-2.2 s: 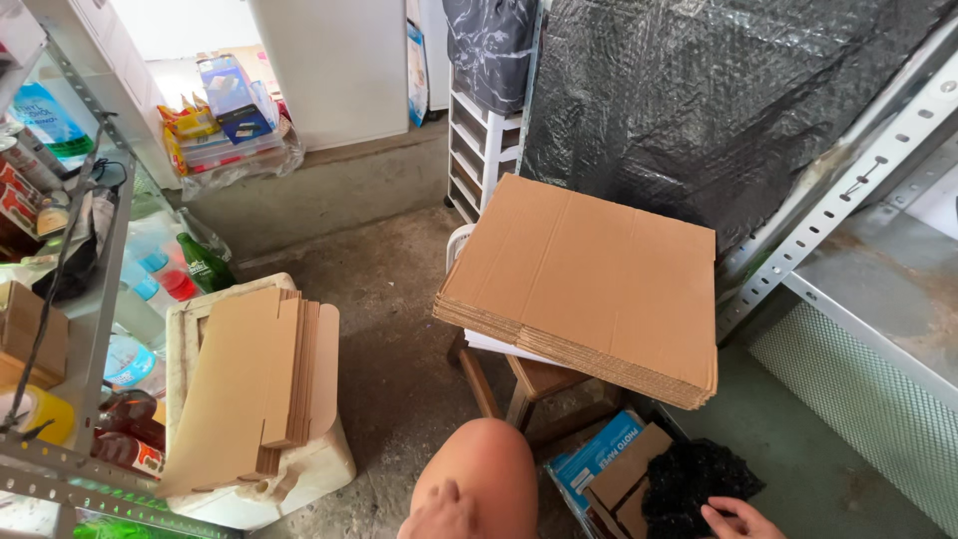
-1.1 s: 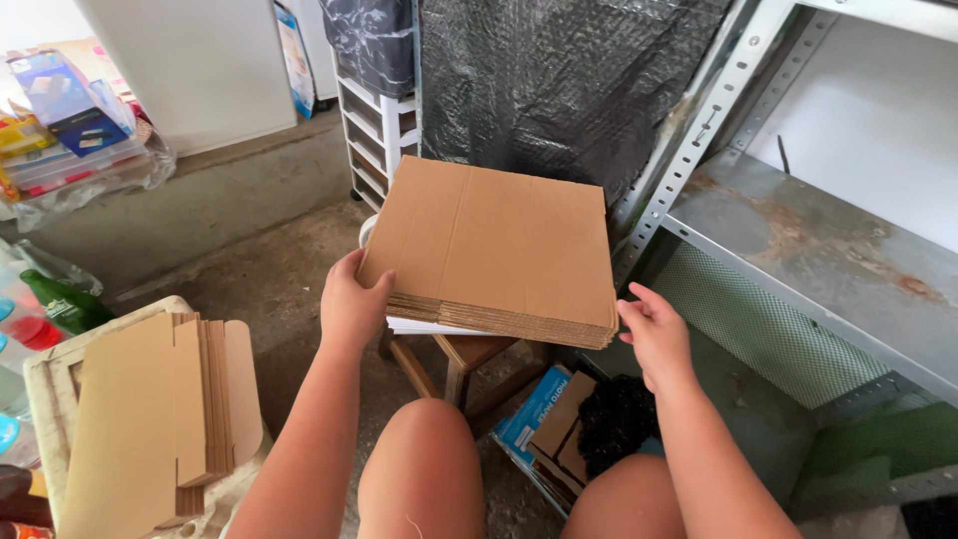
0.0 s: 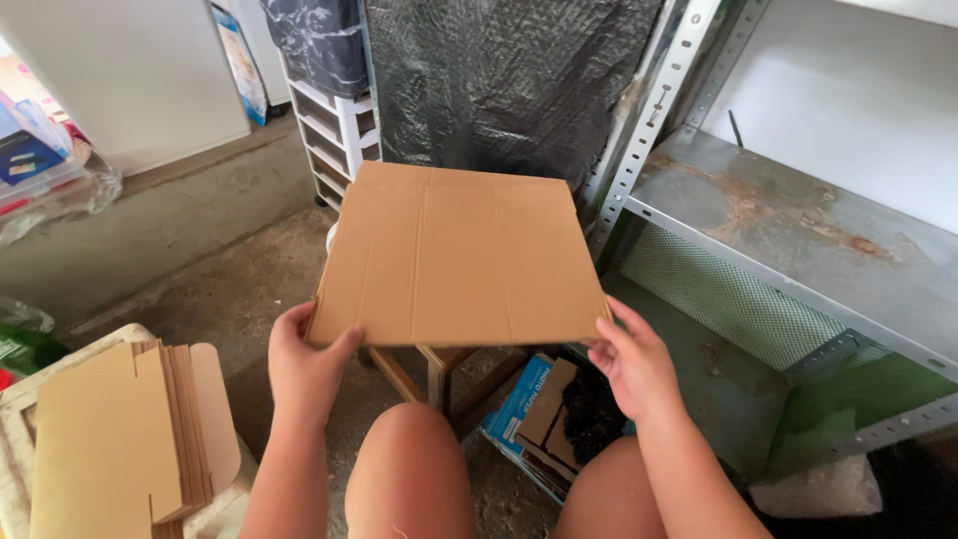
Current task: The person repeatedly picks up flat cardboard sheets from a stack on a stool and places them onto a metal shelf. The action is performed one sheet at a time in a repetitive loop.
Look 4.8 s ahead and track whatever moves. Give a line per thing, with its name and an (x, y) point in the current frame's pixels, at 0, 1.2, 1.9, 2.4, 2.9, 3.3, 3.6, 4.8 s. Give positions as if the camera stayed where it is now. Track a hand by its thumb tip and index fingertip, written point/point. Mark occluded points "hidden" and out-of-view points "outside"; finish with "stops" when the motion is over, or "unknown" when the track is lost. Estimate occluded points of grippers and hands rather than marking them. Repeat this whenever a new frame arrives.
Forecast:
flat brown cardboard sheet: (461, 253) (849, 272) (807, 222) (791, 222) (794, 222) stops
left hand: (362, 330)/(313, 307) (673, 276)/(645, 249) (676, 217)/(653, 195) (668, 217)/(649, 199) (672, 223)/(651, 202) (674, 223)/(656, 203) (679, 219)/(649, 189) (345, 301)/(317, 281)
right hand: (597, 320)/(607, 297) outside (935, 328)/(946, 329) (901, 317)/(917, 321) (893, 327)/(917, 331) (894, 327)/(917, 331) (935, 321)/(946, 327) (575, 311)/(598, 289)

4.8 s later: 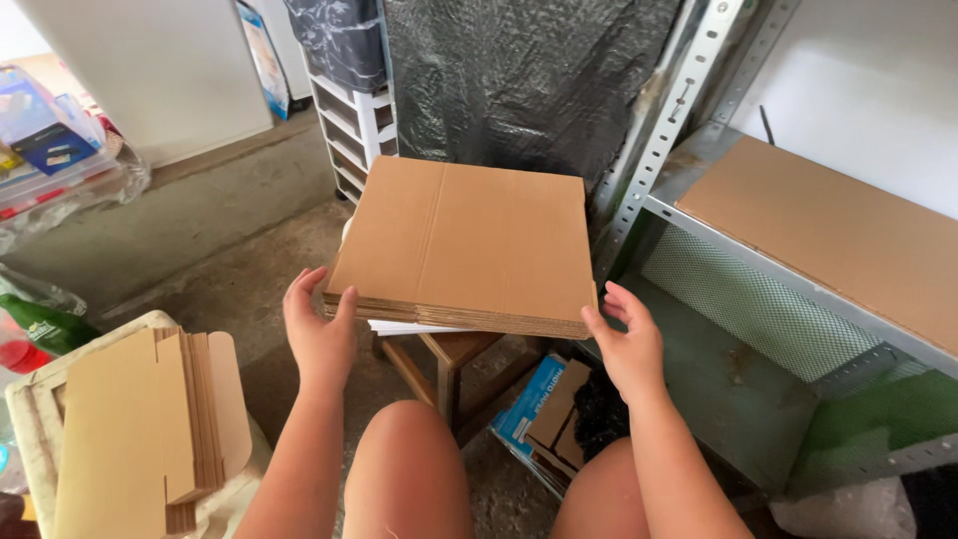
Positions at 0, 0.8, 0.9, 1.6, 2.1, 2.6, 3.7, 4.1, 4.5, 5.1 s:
flat brown cardboard sheet: (469, 234) (469, 234) (469, 234) (456, 232) (460, 238) (494, 274) (871, 298) (868, 214) (845, 205) (831, 216)
left hand: (350, 293)/(323, 273) (355, 292)/(314, 275) (352, 293)/(312, 276) (354, 300)/(319, 284) (349, 303)/(323, 289) (357, 334)/(341, 323) (654, 319)/(624, 274) (690, 216)/(680, 193) (681, 195)/(675, 176) (690, 205)/(690, 193)
right hand: (584, 310)/(609, 289) (556, 314)/(588, 278) (554, 311)/(585, 277) (580, 299)/(595, 282) (590, 305)/(603, 287) (641, 349)/(639, 318) outside outside outside (930, 324)/(954, 324)

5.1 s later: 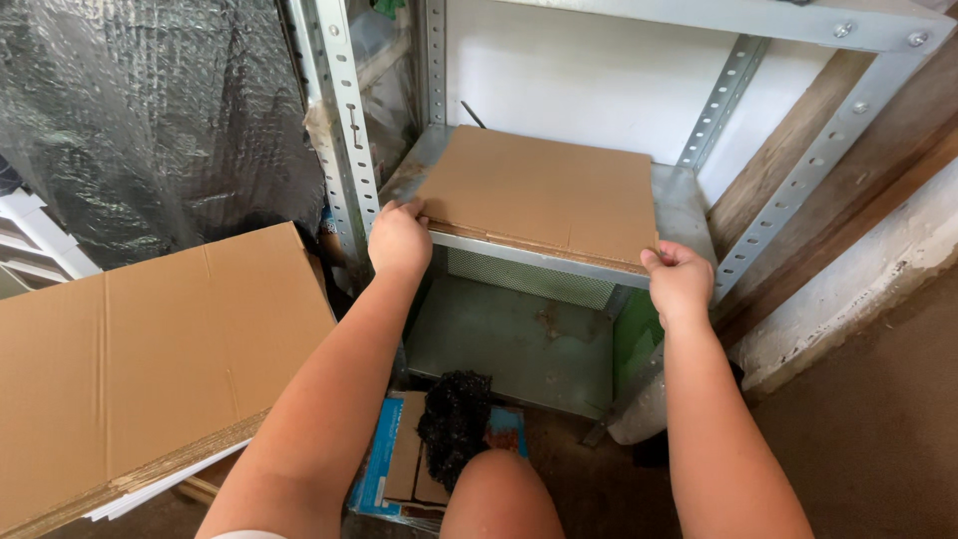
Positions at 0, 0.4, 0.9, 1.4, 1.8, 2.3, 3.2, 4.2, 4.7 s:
left hand: (424, 220)/(422, 208) (421, 228)/(423, 220) (426, 227)/(427, 224) (439, 252)/(420, 209) outside/(465, 478) outside (31, 538)/outside (10, 538)/outside outside
right hand: (641, 255)/(655, 248) (641, 262)/(656, 257) (645, 264)/(666, 249) (657, 260)/(668, 253) (594, 301)/(594, 294) (417, 374)/(413, 371) (315, 406)/(340, 346) stops

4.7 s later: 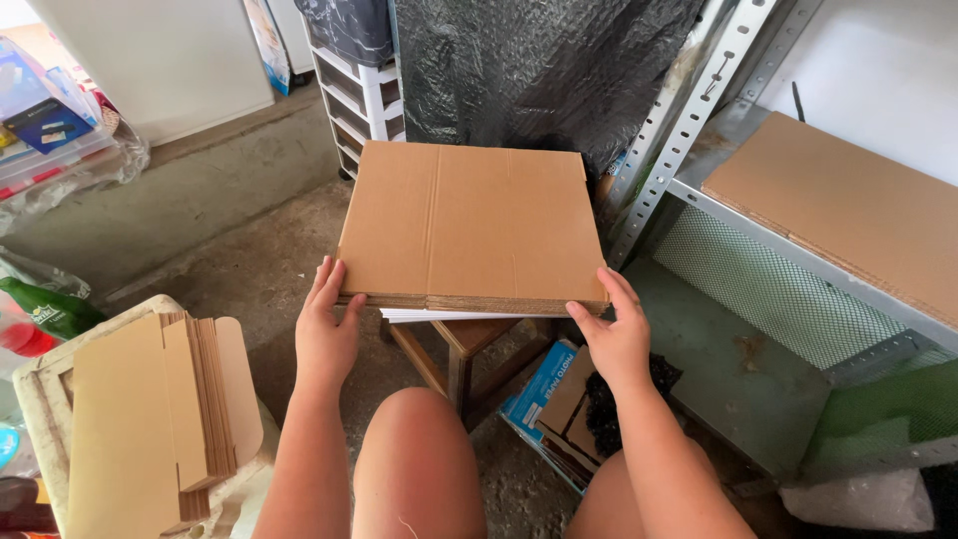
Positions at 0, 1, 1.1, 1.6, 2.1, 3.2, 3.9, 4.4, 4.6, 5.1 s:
flat brown cardboard sheet: (472, 220) (473, 221) (472, 224) (479, 256) (481, 258) (811, 296) (920, 222) (911, 190) (903, 186) (882, 199)
left hand: (363, 298)/(340, 261) (362, 299)/(330, 261) (358, 302)/(327, 262) (328, 322)/(323, 301) (348, 330)/(335, 300) (589, 386)/(559, 304) (721, 208)/(701, 192) (722, 171)/(716, 159) (715, 170)/(710, 159) (712, 177)/(706, 167)
right hand: (568, 305)/(600, 272) (576, 305)/(612, 269) (602, 292)/(615, 275) (630, 323)/(627, 307) (625, 332)/(622, 311) outside outside outside outside outside

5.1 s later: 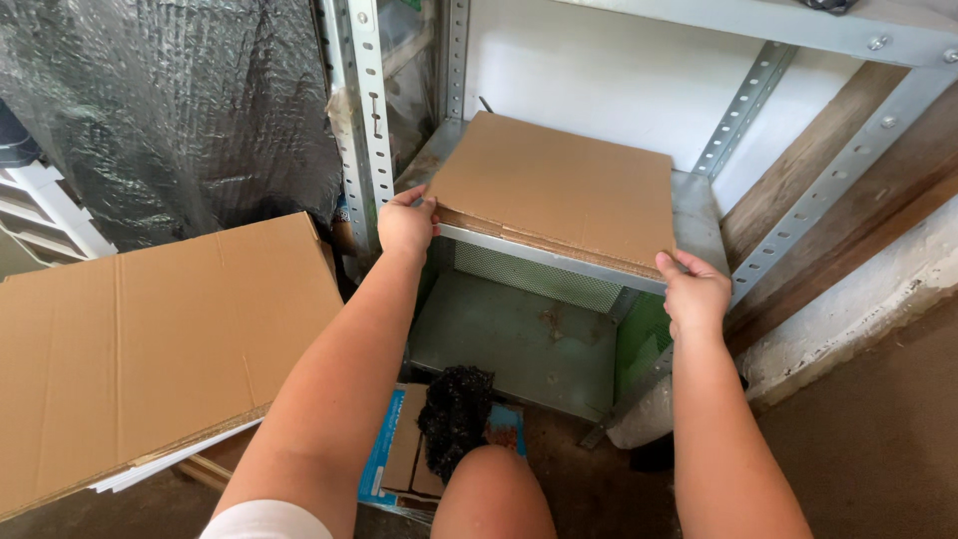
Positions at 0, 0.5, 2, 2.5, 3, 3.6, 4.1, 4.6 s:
left hand: (432, 200)/(427, 192) (433, 210)/(427, 202) (362, 363)/(356, 335) outside (42, 507)/outside (34, 505)/outside (36, 504)/outside (26, 508)/outside
right hand: (660, 255)/(676, 253) (662, 259)/(677, 258) (592, 268)/(592, 258) (404, 346)/(404, 335) (336, 387)/(351, 337) stops

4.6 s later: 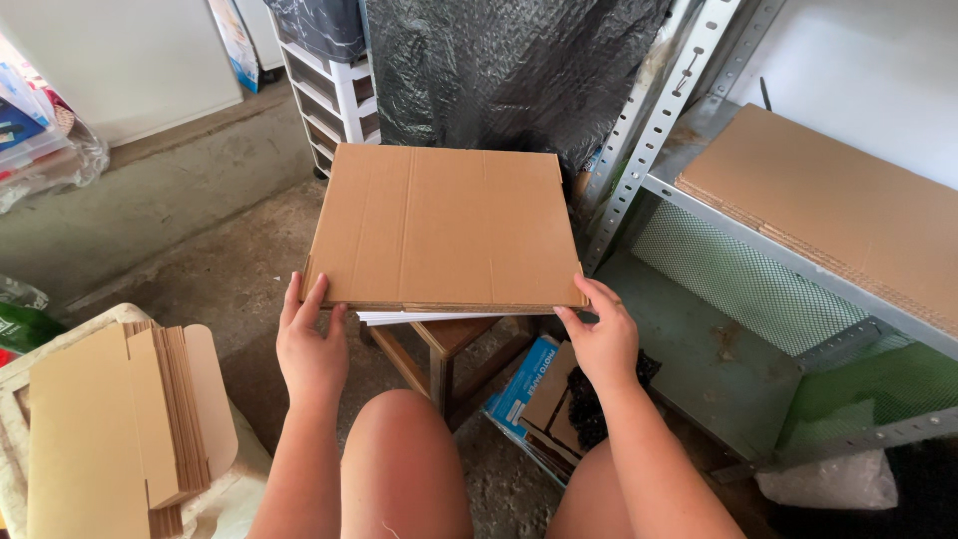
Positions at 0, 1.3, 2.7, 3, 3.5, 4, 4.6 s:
flat brown cardboard sheet: (445, 225) (453, 239) (887, 339) (898, 274) (907, 198) (870, 188) (855, 193)
left hand: (341, 309)/(323, 277) (322, 323)/(306, 298) (630, 338)/(625, 295) (673, 253)/(660, 225) (721, 198)/(713, 168) (717, 176)/(706, 156) (703, 192)/(690, 171)
right hand: (561, 309)/(581, 277) (604, 311)/(600, 293) outside outside outside outside outside

